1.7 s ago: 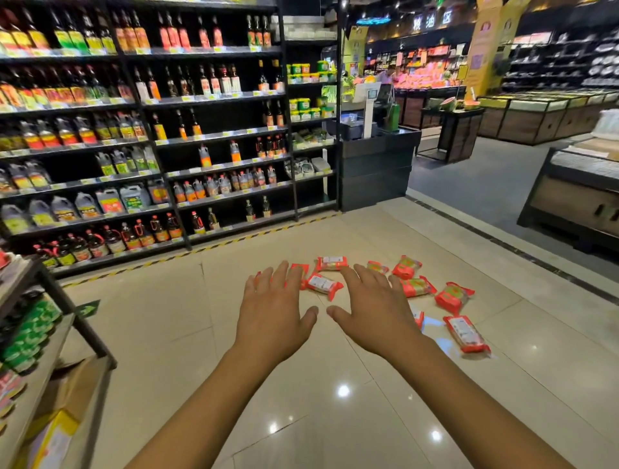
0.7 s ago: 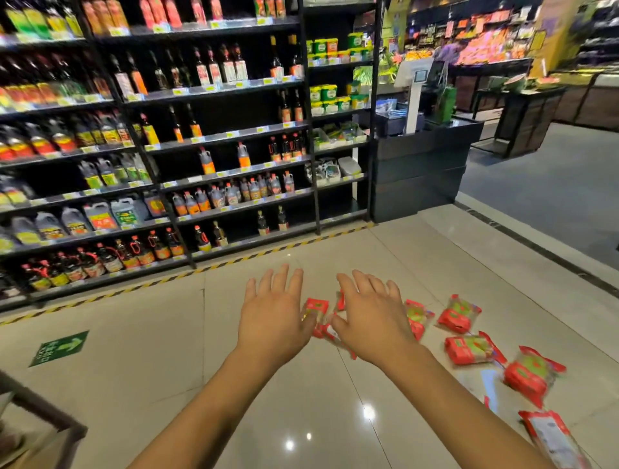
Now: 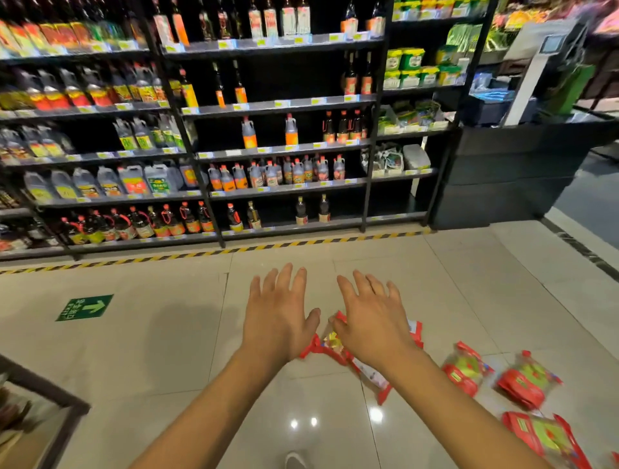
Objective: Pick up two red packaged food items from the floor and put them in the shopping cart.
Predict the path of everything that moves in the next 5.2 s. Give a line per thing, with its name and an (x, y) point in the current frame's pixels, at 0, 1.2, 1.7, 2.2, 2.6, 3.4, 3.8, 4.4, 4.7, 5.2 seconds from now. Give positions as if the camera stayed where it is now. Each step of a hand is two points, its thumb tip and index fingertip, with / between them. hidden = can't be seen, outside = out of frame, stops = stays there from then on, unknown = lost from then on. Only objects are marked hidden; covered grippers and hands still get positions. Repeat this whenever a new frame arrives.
red food packet with gold emblem: (309, 346) (309, 346) (296, 333) (271, 269) (197, 183) outside hidden hidden hidden hidden
red food packet with gold emblem: (336, 339) (336, 339) (335, 331) (301, 258) (243, 173) outside outside hidden hidden hidden
left hand: (319, 303)/(302, 262) (308, 310)/(299, 305) (302, 331)/(294, 338) (275, 273)/(259, 270) (207, 192)/(178, 190) outside unknown
right hand: (328, 311)/(339, 272) (333, 317)/(342, 310) (331, 331)/(339, 332) (298, 263)/(310, 251) (240, 182)/(254, 167) outside outside unknown

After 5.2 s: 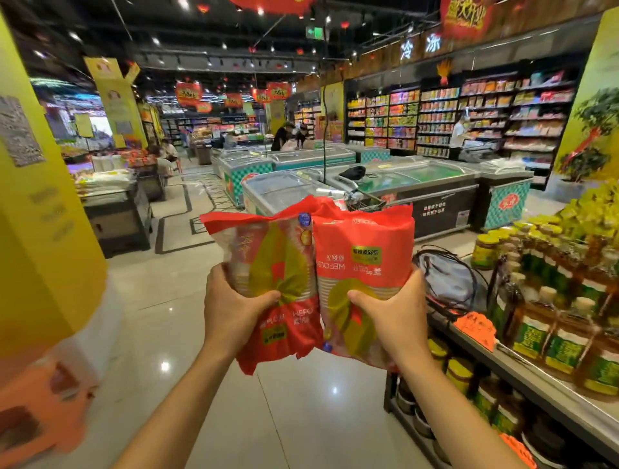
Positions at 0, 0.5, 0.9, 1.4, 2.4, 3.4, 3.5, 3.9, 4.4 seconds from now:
red food packet with gold emblem: (271, 285) (284, 235) (277, 208) (282, 193) (305, 174) (300, 178) (302, 180) (305, 199) (304, 206)
red food packet with gold emblem: (362, 282) (344, 231) (322, 206) (320, 193) (332, 177) (323, 179) (323, 181) (322, 198) (320, 205)
left hand: (282, 288)/(240, 262) (289, 241)/(258, 224) (283, 215)/(258, 203) (288, 200)/(268, 190) (307, 181)/(294, 174) (300, 183)/(290, 179) (301, 185)/(292, 181) (305, 202)/(296, 199) (304, 207)/(296, 206)
right hand: (345, 292)/(392, 264) (334, 238)/(364, 219) (316, 210)/(340, 197) (315, 195)/(337, 184) (329, 180)/(343, 172) (322, 180)/(332, 176) (322, 182)/(331, 179) (320, 198)/(327, 198) (320, 204)/(328, 201)

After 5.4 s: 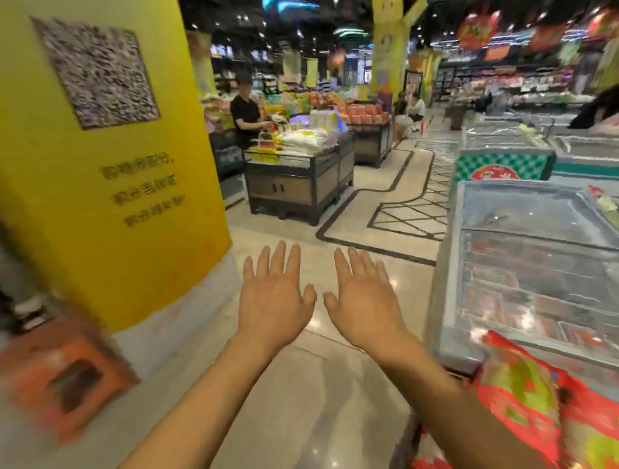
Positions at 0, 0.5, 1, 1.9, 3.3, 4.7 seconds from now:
left hand: (312, 277)/(294, 237) outside unknown
right hand: (323, 283)/(337, 242) (13, 387)/(29, 311) outside unknown

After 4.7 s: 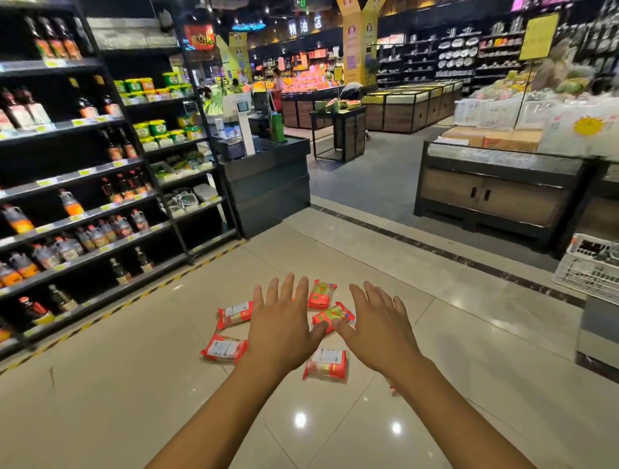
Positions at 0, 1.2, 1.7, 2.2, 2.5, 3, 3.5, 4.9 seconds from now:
red food packet with white label: (326, 365) (326, 365) (326, 365) (326, 362) (329, 372) (325, 268) (253, 188) (37, 393)
red food packet with white label: (392, 386) (392, 386) (392, 386) (389, 367) (373, 368) (357, 264) (296, 176) (72, 301)
left hand: (330, 313)/(306, 270) (342, 260)/(336, 244) (343, 333)/(341, 320) (336, 363)/(335, 352) (341, 366)/(332, 359) (327, 258)/(314, 259) (257, 174)/(236, 176) (36, 310)/outside
right hand: (333, 313)/(352, 279) (362, 256)/(374, 249) (375, 326)/(386, 321) (378, 356)/(393, 354) (370, 358)/(380, 352) (355, 261)/(368, 254) (291, 180)/(308, 168) (104, 267)/(74, 243)

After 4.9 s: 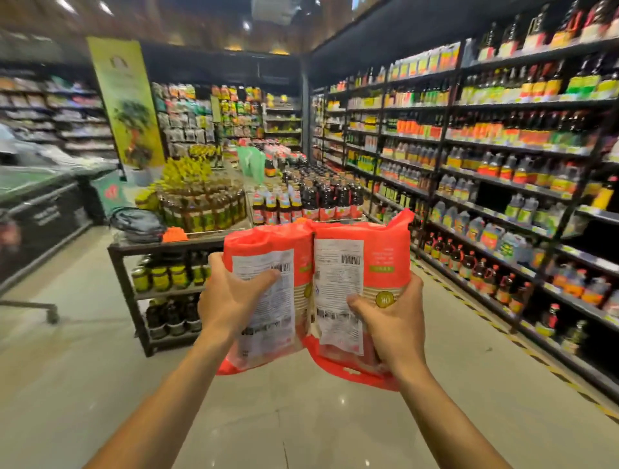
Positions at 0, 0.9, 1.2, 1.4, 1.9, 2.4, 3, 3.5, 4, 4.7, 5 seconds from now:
red food packet with white label: (268, 295) outside outside outside outside outside outside outside outside outside outside
red food packet with white label: (360, 298) (72, 283) (50, 272) (48, 252) (33, 225) outside outside outside outside outside outside
left hand: (281, 267)/(239, 259) outside outside outside outside outside outside outside outside outside outside
right hand: (347, 298)/(388, 273) (40, 282)/(91, 249) (27, 270)/(67, 241) (32, 246)/(66, 223) (22, 217)/(46, 204) outside/(5, 196) outside outside outside outside outside

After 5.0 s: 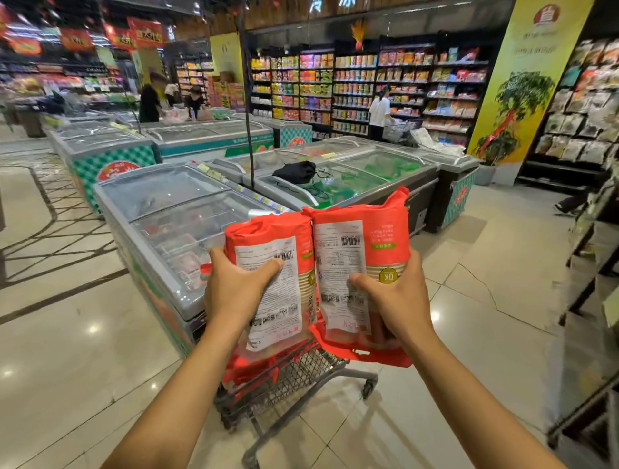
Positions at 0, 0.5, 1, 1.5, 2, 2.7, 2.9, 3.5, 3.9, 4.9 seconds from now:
red food packet with white label: (273, 287) (277, 236) (286, 229) (273, 257) (274, 270) (286, 243) (286, 243) (286, 243) hidden hidden
red food packet with white label: (361, 278) (339, 228) (338, 219) (315, 244) (312, 261) (322, 222) (322, 222) hidden hidden hidden
left hand: (277, 260)/(242, 252) (283, 216)/(256, 211) (289, 204)/(271, 207) (273, 228)/(260, 235) (271, 241)/(251, 246) (278, 198)/(253, 183) (262, 197)/(231, 180) (134, 260)/(57, 246) outside unknown
right hand: (350, 278)/(387, 249) (332, 225)/(356, 208) (338, 211)/(354, 201) (313, 231)/(324, 227) (307, 244)/(318, 245) (283, 195)/(281, 179) (270, 196)/(260, 182) (143, 260)/(114, 228) outside unknown

